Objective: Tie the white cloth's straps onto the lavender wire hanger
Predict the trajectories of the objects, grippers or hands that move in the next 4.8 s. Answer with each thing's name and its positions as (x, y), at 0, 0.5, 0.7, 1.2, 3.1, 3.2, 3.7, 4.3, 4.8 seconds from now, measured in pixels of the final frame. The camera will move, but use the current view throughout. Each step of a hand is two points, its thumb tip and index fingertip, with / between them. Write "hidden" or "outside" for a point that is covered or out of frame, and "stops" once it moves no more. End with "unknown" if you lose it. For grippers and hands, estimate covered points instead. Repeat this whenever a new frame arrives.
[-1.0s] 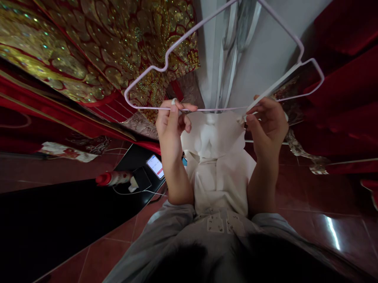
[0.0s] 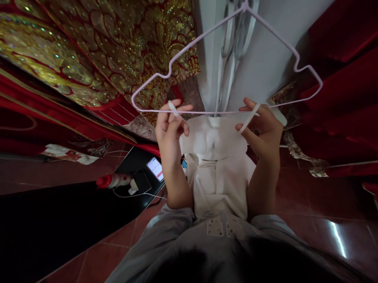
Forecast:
left hand: (180, 112)/(179, 105) (150, 111)/(133, 99) (156, 96)/(148, 92) (167, 81)/(169, 77) unknown
right hand: (230, 130)/(242, 102) (234, 133)/(244, 108) (232, 133)/(241, 109) (231, 135)/(238, 110) (218, 133)/(218, 111) (218, 133)/(218, 111) (227, 130)/(226, 112) (252, 117)/(259, 110) (270, 114)/(269, 119)

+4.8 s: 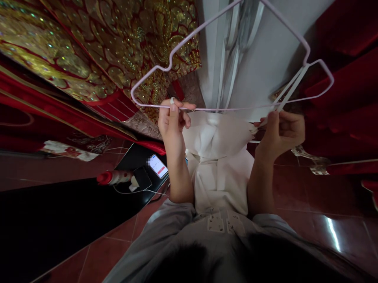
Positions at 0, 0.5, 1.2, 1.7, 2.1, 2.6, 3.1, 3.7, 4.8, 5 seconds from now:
lavender wire hanger: (236, 61) (237, 61) (246, 59) (245, 64) (249, 61) (247, 63) (245, 60) (240, 61) (249, 62) (249, 61)
left hand: (172, 99)/(179, 108) (176, 98)/(181, 108) (180, 98)/(185, 109) (148, 113)/(148, 112) (177, 91)/(163, 86) (159, 93)/(155, 91) (158, 95)/(169, 109) (155, 94)/(168, 110) (176, 116)/(178, 116) (178, 119)/(174, 116)

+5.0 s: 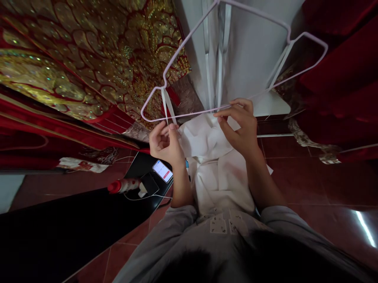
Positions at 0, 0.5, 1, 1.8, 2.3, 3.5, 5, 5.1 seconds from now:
lavender wire hanger: (229, 60) (228, 61) (229, 59) (216, 62) (223, 59) (232, 60) (225, 61) (227, 62)
left hand: (171, 124)/(167, 122) (151, 97)/(150, 87) (159, 109)/(159, 109) (172, 105)/(176, 111) (176, 103)/(180, 108) (164, 97)/(160, 91) (172, 112)/(181, 111) (182, 119)/(192, 118)
right hand: (220, 118)/(214, 122) (221, 117)/(215, 119) (223, 118)/(216, 119) (270, 84)/(266, 57) (298, 91)/(295, 81) (241, 106)/(260, 83) (212, 123)/(208, 110) (216, 120)/(210, 110)

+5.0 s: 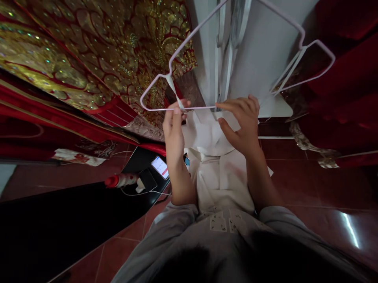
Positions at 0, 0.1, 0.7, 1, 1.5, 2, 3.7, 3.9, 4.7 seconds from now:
lavender wire hanger: (237, 57) (239, 58) (240, 58) (239, 57) (232, 55) (245, 57) (230, 58) stops
left hand: (178, 107)/(187, 107) (189, 114)/(198, 114) (159, 104)/(161, 103) (182, 101)/(184, 104) (178, 99)/(178, 104) (182, 101)/(182, 106) (167, 98)/(173, 107) (168, 99)/(173, 108) (165, 121)/(185, 115)
right hand: (218, 121)/(214, 108) (221, 118)/(217, 108) (224, 121)/(218, 108) (269, 106)/(287, 80) (278, 78)/(285, 47) (300, 98)/(313, 76) (311, 78)/(319, 49) (269, 80)/(285, 52) (218, 118)/(215, 108)

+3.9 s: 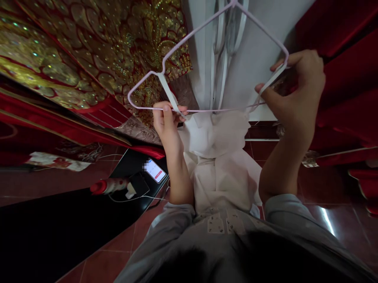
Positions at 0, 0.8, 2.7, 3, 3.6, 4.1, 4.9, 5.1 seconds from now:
left hand: (166, 100)/(170, 109) (165, 122)/(183, 116) (176, 103)/(181, 111) (151, 114)/(153, 107) (125, 88)/(113, 77) (164, 82)/(156, 67) (161, 100)/(166, 105) (161, 100)/(169, 106)
right hand: (261, 87)/(274, 63) (215, 121)/(211, 111) (291, 89)/(261, 87) (249, 111)/(236, 108) (235, 117)/(235, 111) (238, 115)/(240, 110) (326, 94)/(327, 82) (281, 102)/(288, 90)

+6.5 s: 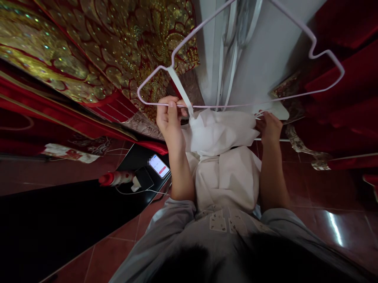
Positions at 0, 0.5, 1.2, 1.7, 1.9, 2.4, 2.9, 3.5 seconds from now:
lavender wire hanger: (243, 58) (236, 59) (239, 59) (237, 60) (237, 59) (235, 58) (236, 57) (243, 58)
left hand: (170, 93)/(175, 102) (166, 95)/(172, 101) (170, 97)/(174, 102) (194, 114)/(200, 117) (115, 81)/(149, 75) (176, 97)/(180, 102) (171, 96)/(177, 109) (175, 96)/(179, 110)
right hand: (263, 109)/(260, 113) (326, 95)/(341, 76) (284, 97)/(306, 60) (223, 117)/(217, 110) (225, 118)/(216, 112) (235, 120)/(229, 110) (288, 85)/(283, 79) unknown

